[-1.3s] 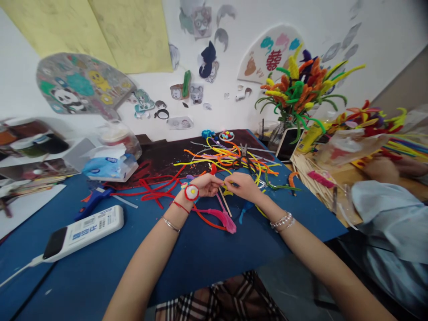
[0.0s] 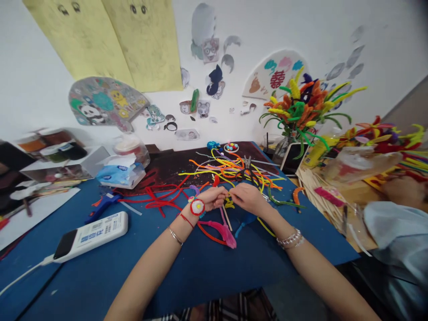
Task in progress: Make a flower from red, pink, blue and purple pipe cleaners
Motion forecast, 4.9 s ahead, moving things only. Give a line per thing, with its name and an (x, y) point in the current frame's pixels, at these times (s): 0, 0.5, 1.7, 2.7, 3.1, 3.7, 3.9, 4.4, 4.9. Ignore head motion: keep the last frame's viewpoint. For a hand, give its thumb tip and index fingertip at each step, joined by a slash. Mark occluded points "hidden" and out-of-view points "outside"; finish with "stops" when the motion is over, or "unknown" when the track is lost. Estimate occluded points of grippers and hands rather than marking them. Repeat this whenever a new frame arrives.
thin dark floral wire: hidden (230, 184) hidden (226, 193) (225, 190) (228, 187) stops
left hand: (232, 195)/(231, 197) (231, 190)/(229, 192) (233, 189)/(232, 189) (225, 196)/(224, 195) (224, 193)/(221, 189) (226, 197)/(225, 192) (228, 193)/(227, 190) (233, 186)/(227, 192) (230, 188)/(225, 195)
right hand: (231, 194)/(230, 198) (234, 187)/(229, 186) (230, 186)/(228, 182) (227, 194)/(226, 193) (227, 194)/(226, 191) (227, 194)/(228, 191) (228, 193)/(230, 194) (233, 187)/(230, 189) (228, 190)/(227, 192)

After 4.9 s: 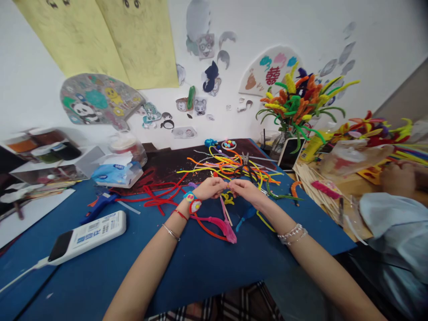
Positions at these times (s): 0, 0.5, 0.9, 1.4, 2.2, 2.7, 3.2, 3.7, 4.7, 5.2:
red pipe cleaner petal: (215, 175) (215, 175) (215, 175) (215, 175) (215, 181) (205, 180) (184, 159) (182, 156) (188, 150) (215, 151)
thin dark floral wire: (228, 183) (226, 184) (227, 183) hidden hidden hidden hidden hidden (226, 178) (230, 173)
left hand: (229, 183)/(224, 190) (226, 184)/(224, 191) (227, 178)/(225, 187) (195, 171)/(194, 176) (214, 187)/(211, 184) (210, 176)/(209, 175) (196, 161)/(199, 161) (199, 158)/(202, 159) (206, 160)/(207, 165) (215, 160)/(213, 161)
right hand: (227, 186)/(226, 188) (228, 185)/(226, 190) (228, 185)/(224, 187) (235, 190)/(233, 189) (236, 189)/(235, 187) (236, 192)/(236, 189) (235, 180)/(234, 180) (234, 182)/(234, 182) (233, 184)/(228, 181) (240, 177)/(234, 175)

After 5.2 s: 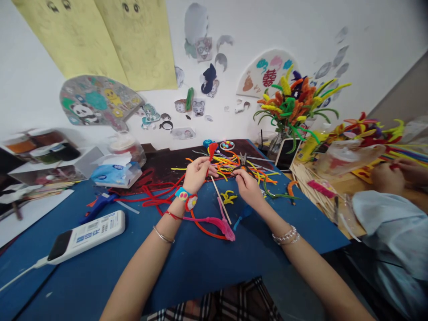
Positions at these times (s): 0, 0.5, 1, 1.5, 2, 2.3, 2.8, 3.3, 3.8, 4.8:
red pipe cleaner petal: (212, 151) (216, 150) (199, 157) (209, 161) (212, 160) (207, 157) (193, 154) (217, 165) (212, 163) (223, 165)
thin dark floral wire: (227, 173) (232, 171) (231, 167) (225, 175) (227, 175) (228, 176) (218, 161) (230, 176) (223, 173) (224, 192)
left hand: (212, 160)/(211, 161) (219, 166)/(216, 167) (213, 163)/(212, 163) (224, 172)/(222, 174) (225, 166)/(224, 168) (221, 164)/(222, 165) (209, 156)/(210, 158) (231, 171)/(229, 174) (224, 165)/(222, 168) (188, 193)/(184, 183)
right hand: (238, 177)/(231, 175) (243, 172)/(240, 176) (245, 171)/(241, 168) (229, 182)/(227, 179) (231, 181)/(228, 183) (232, 180)/(230, 177) (237, 181)/(227, 167) (233, 180)/(228, 181) (232, 181)/(228, 179) (230, 185)/(231, 189)

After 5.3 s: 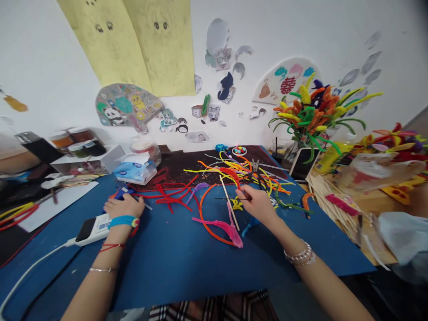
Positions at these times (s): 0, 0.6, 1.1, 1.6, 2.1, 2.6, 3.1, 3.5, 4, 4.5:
red pipe cleaner petal: (230, 174) (226, 177) (213, 187) (225, 171) (215, 183) (205, 171) (200, 166) (201, 166) (207, 159) (209, 158)
thin dark floral wire: (231, 199) (227, 200) (230, 205) (231, 198) (233, 204) (227, 190) (225, 177) (224, 178) (227, 177) (228, 175)
left hand: (141, 198)/(126, 199) (146, 198)/(131, 191) (194, 194)/(197, 188) (230, 181)/(231, 179) (228, 187)/(225, 188) (215, 175)/(217, 177) (209, 172)/(211, 170) (211, 174)/(212, 173) (219, 171)/(220, 169) (221, 169)/(221, 164)
right hand: (238, 192)/(240, 197) (235, 195)/(237, 199) (232, 198)/(232, 202) (236, 194)/(235, 199) (231, 198)/(231, 202) (234, 195)/(230, 193) (242, 193)/(231, 181) (241, 194)/(231, 182) (240, 193)/(232, 181) (243, 193)/(234, 180)

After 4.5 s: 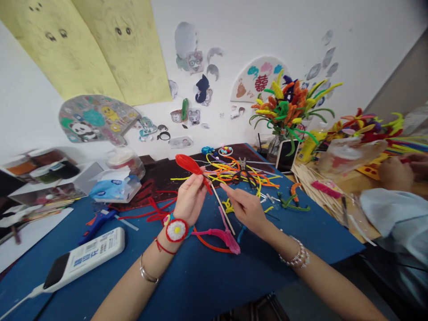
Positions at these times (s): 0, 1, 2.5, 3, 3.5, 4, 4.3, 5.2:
red pipe cleaner petal: (191, 166) (195, 169) (196, 164) (193, 169) (190, 172) (199, 162) (196, 163) (195, 170)
thin dark floral wire: (215, 180) (218, 182) (217, 180) (215, 188) (216, 191) (214, 185) (213, 183) (217, 188)
left hand: (205, 176)/(204, 171) (208, 181)/(207, 189) (208, 179)/(211, 189) (207, 182)/(214, 190) (207, 183)/(212, 190) (205, 177)/(209, 172) (203, 175)/(207, 171) (203, 176)/(207, 174)
right hand: (232, 197)/(220, 185) (244, 191)/(226, 185) (241, 197)/(225, 185) (227, 206)/(218, 189) (228, 207)/(217, 190) (231, 204)/(220, 187) (231, 204)/(220, 187) (229, 199)/(220, 191)

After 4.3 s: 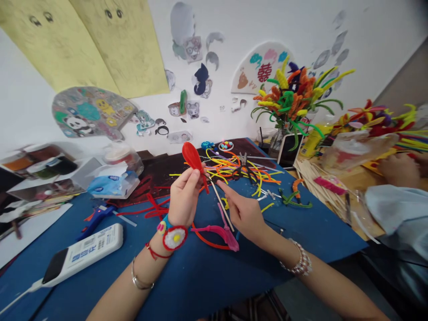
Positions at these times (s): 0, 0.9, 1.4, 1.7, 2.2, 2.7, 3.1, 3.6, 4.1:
red pipe cleaner petal: (193, 159) (191, 166) (192, 164) (193, 161) (188, 165) (210, 174) (213, 172) (169, 155) (218, 169)
thin dark floral wire: (211, 179) (215, 185) (215, 179) (213, 185) (212, 189) (222, 193) (223, 189) hidden hidden
left hand: (200, 171)/(204, 167) (200, 172)/(204, 170) (201, 173)/(207, 172) (200, 170)/(204, 166) (193, 174)/(205, 181) (215, 182)/(228, 179) (218, 180)/(226, 176) (180, 159)/(186, 157) (216, 188)/(221, 193)
right hand: (230, 201)/(219, 183) (228, 196)/(219, 187) (229, 196)/(219, 183) (223, 197)/(215, 193) (222, 199)/(214, 195) (227, 193)/(220, 191) (228, 192)/(222, 189) (225, 196)/(221, 196) (233, 178)/(222, 163)

